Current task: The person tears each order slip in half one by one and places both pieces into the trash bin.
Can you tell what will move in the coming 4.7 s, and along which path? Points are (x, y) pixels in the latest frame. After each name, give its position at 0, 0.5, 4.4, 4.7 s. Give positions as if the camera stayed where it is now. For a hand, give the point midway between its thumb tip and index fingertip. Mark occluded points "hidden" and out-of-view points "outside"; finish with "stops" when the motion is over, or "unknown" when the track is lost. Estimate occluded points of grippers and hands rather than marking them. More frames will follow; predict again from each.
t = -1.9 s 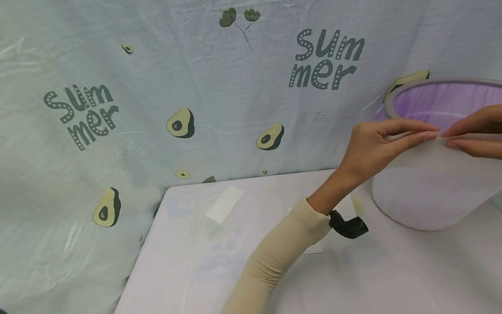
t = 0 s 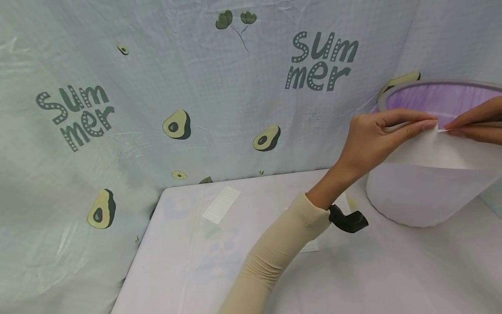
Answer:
white paper order slip: (438, 150) (437, 147) (486, 66) (480, 68)
left hand: (425, 125) (421, 121) (434, 51) (433, 58)

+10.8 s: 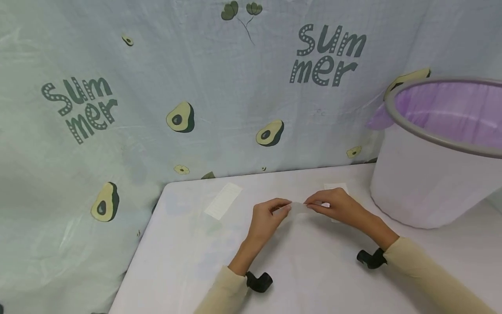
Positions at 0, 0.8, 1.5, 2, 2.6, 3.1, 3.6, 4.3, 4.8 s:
white paper order slip: (298, 209) (300, 207) (306, 208) (307, 201) (313, 186) (316, 184) (316, 182) (337, 171) (347, 171)
left hand: (289, 206) (291, 199) (298, 196) (298, 188) (304, 177) (305, 174) (309, 167) (326, 155) (334, 154)
right hand: (305, 208) (300, 200) (302, 197) (304, 190) (311, 178) (315, 172) (317, 166) (336, 154) (345, 153)

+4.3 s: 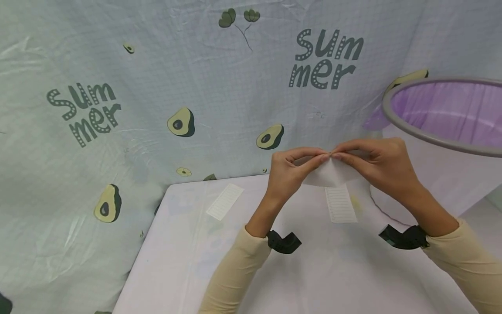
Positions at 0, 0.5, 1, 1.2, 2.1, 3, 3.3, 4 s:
white paper order slip: (332, 173) (341, 172) (359, 168) (362, 165) (366, 151) (379, 137) (385, 134) (386, 127)
left hand: (323, 157) (331, 155) (346, 152) (350, 150) (354, 138) (368, 123) (376, 119) (379, 108)
right hand: (333, 156) (341, 155) (359, 150) (363, 147) (369, 136) (382, 120) (388, 116) (391, 107)

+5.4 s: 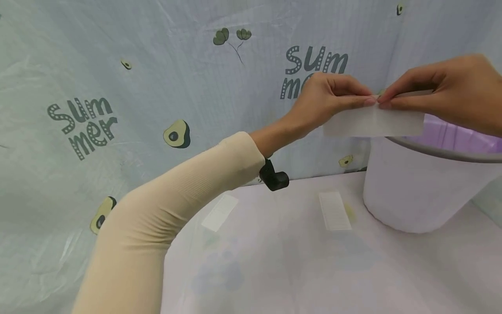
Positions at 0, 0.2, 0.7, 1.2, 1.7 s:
white paper order slip: (374, 121) (374, 122) (386, 117) (442, 118) (456, 106)
left hand: (369, 101) (368, 100) (373, 96) (372, 92) (388, 82)
right hand: (383, 104) (383, 103) (402, 94) (433, 88) (448, 71)

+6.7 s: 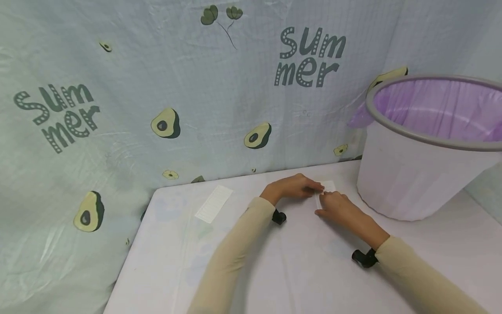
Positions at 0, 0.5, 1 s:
white paper order slip: (327, 189) (323, 193) (319, 199)
left hand: (315, 193) (311, 197) (306, 206)

